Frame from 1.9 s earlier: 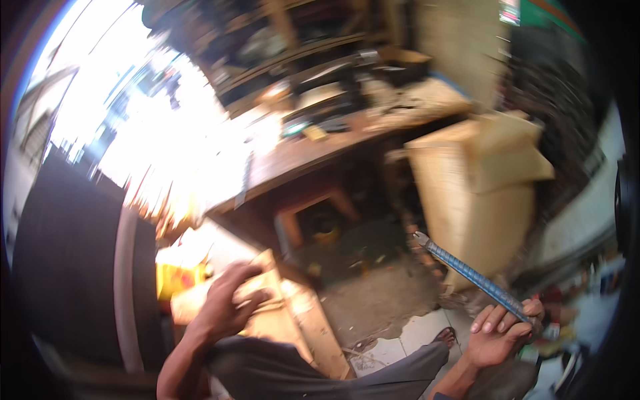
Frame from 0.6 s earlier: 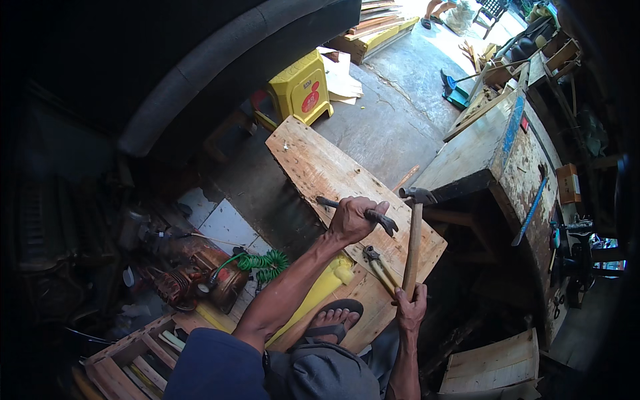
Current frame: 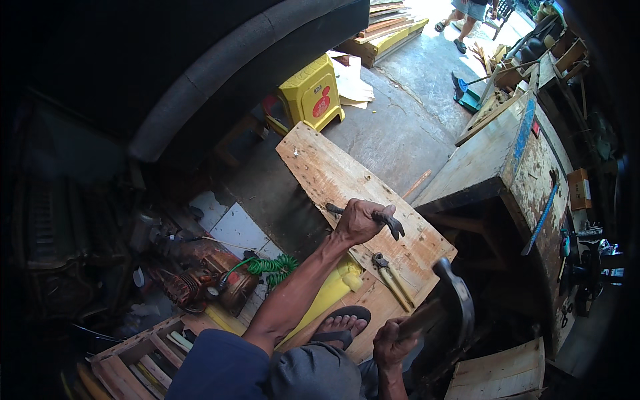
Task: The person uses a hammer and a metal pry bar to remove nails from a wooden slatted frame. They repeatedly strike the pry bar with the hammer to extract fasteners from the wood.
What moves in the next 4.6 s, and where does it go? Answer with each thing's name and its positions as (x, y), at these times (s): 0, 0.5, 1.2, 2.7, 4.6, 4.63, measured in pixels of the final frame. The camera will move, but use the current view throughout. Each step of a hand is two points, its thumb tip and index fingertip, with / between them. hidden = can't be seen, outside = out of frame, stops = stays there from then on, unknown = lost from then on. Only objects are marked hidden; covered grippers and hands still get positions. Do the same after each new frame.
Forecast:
claw hammer with wooden handle: (428, 315) (425, 310) (420, 298) (430, 297) (422, 290) (424, 285)
left hand: (393, 208)/(382, 222) (389, 217)/(370, 231) (389, 218)/(371, 231) (390, 215)/(374, 223) (399, 223)/(392, 215) (397, 222)/(391, 214)
right hand: (389, 322)/(396, 319) (387, 326)/(387, 328) (398, 319)/(395, 324) (408, 313)/(399, 318) (428, 322)/(438, 324) (426, 321)/(437, 323)

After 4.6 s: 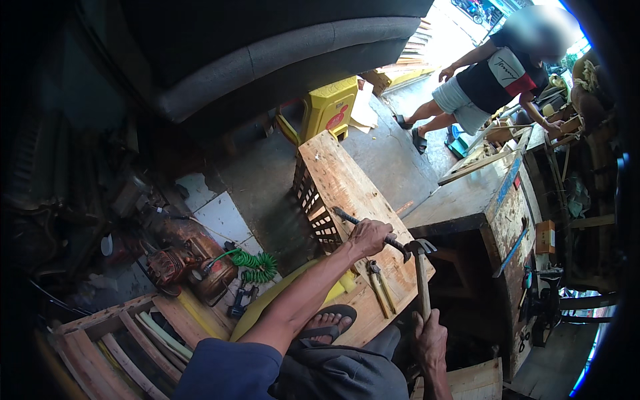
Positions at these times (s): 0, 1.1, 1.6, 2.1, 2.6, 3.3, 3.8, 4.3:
short blue steel pry bar: (372, 231) (362, 239) (368, 263) (362, 306) (391, 348) (362, 224) (360, 212) (360, 204)
claw hammer with wooden handle: (423, 286) (409, 296) (405, 274) (452, 289) (452, 289) (408, 273) (412, 263) (446, 274)
left hand: (394, 237)/(389, 229) (375, 264)/(378, 246) (374, 278)/(375, 277) (354, 322)/(361, 322) (374, 377)/(370, 365) (380, 232)/(364, 232) (377, 211)/(364, 218) (378, 207)/(364, 209)
right hand: (418, 319)/(426, 322) (399, 321)/(405, 326) (397, 292)/(406, 288) (360, 245)/(353, 241) (411, 249)/(405, 258) (392, 292)/(408, 286) (405, 289)/(405, 288) (421, 291)/(422, 282)

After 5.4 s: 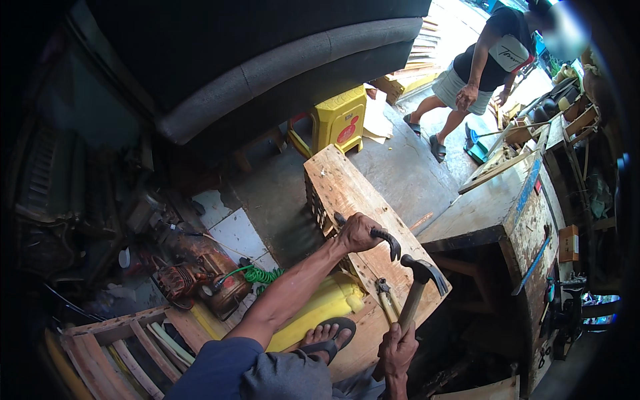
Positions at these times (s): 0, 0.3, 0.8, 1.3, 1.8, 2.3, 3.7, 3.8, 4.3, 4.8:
short blue steel pry bar: (368, 230) (361, 252) (368, 232) (365, 229) (365, 231) (365, 230) (367, 237) (368, 233) (362, 251) (367, 226)
claw hammer with wooden handle: (410, 307) (411, 311) (427, 315) (431, 330) (459, 348) (460, 357) (413, 318) (450, 349) (435, 326) (454, 342)
left hand: (385, 233)/(369, 236) (377, 256)/(366, 256) (386, 232)/(374, 236) (382, 235)/(379, 235) (380, 235)/(372, 237) (376, 239)/(371, 237) (386, 242)/(387, 226) (386, 244)/(387, 227) (373, 264)/(377, 257) (381, 221)/(367, 232)
right hand: (394, 323)/(395, 331) (395, 329)/(394, 334) (407, 332)/(404, 337) (406, 338)/(409, 330) (409, 330)/(405, 329) (410, 331)/(405, 331) (412, 328)/(421, 332) (417, 329)/(425, 334) (428, 331)/(430, 336) (426, 351)/(423, 348)

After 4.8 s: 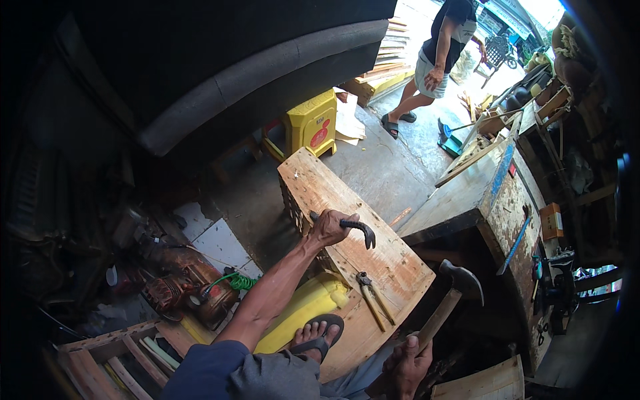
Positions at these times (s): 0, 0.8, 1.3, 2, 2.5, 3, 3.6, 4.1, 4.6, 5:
short blue steel pry bar: (343, 222) (339, 223) (335, 224) (335, 223) (348, 256) (345, 255) (314, 157) (294, 165) (292, 166) (290, 172)
claw hammer with wooden handle: (437, 318) (371, 291) (431, 348) (398, 301) (426, 296) (408, 319) (386, 320) (385, 305) (373, 272) (365, 60)
left hand: (356, 215)/(344, 227) (354, 220)/(349, 225) (347, 221)/(338, 227) (345, 185)/(357, 202) (371, 244)/(369, 231) (360, 269)/(353, 256) (316, 152)/(321, 151) (300, 151)/(297, 152) (302, 162)/(297, 161) (303, 169)/(296, 167)
right hand: (415, 336)/(412, 334) (369, 299)/(371, 305) (414, 349)/(401, 332) (391, 319)/(395, 323) (409, 321)/(414, 320) (397, 337)/(403, 343) (378, 342)/(388, 342) (378, 327)/(389, 326) (373, 296)/(384, 286) (356, 96)/(359, 107)

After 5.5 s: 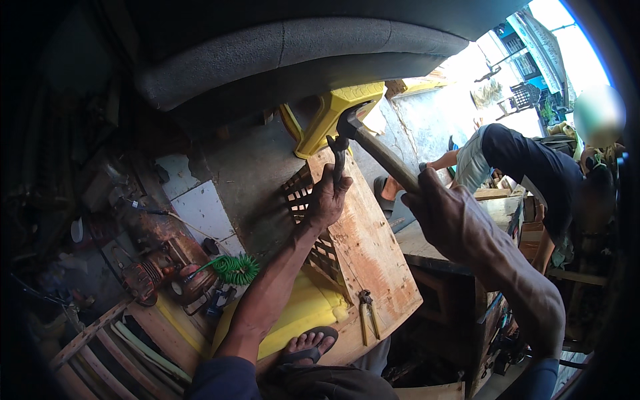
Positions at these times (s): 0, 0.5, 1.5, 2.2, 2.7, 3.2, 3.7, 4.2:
claw hammer with wooden handle: (392, 165) (509, 82) (396, 177) (415, 132) (400, 215) (376, 188) (377, 179) (404, 173)
left hand: (351, 178)/(345, 172) (353, 181)/(347, 178) (347, 152)/(340, 177) (343, 161)/(338, 180) (340, 154)/(338, 175) (339, 150)/(340, 144) (342, 152)/(336, 135) (349, 154)/(344, 139)
right hand: (409, 199)/(420, 187) (462, 108)/(460, 123) (403, 211)/(422, 219) (420, 155)/(430, 170) (399, 233)/(400, 246) (372, 222)/(388, 214) (389, 204)/(404, 202) (390, 198)/(404, 200)

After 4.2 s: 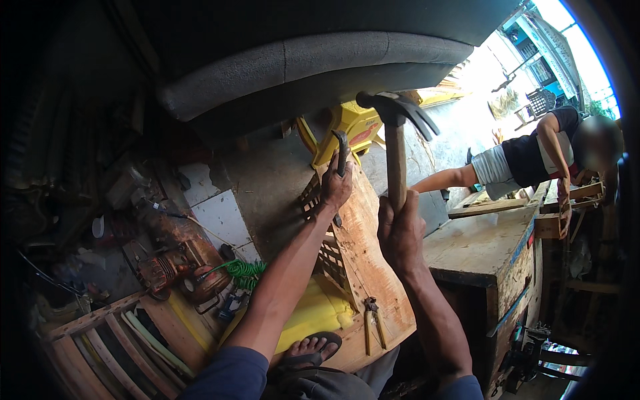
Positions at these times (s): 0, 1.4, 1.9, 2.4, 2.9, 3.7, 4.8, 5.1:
short blue steel pry bar: (340, 175) (378, 252) (370, 246) (373, 246) (373, 251) (370, 252) (367, 255) (371, 250)
claw hammer with wooden handle: (397, 175) (448, 343) (428, 335) (402, 320) (449, 358) (407, 349) (403, 307) (403, 307)
left hand: (352, 163)/(347, 148) (400, 251)/(379, 255) (393, 239)/(373, 249) (395, 244)/(379, 249) (392, 249)/(374, 254) (388, 249)/(371, 253) (385, 251)/(370, 254) (392, 240)/(374, 248)
right hand: (383, 200)/(399, 202) (435, 358)/(423, 359) (417, 353)/(406, 348) (390, 341)/(389, 347) (431, 373)/(420, 366) (386, 358)/(387, 355) (487, 325)/(493, 320) (448, 323)/(449, 318)

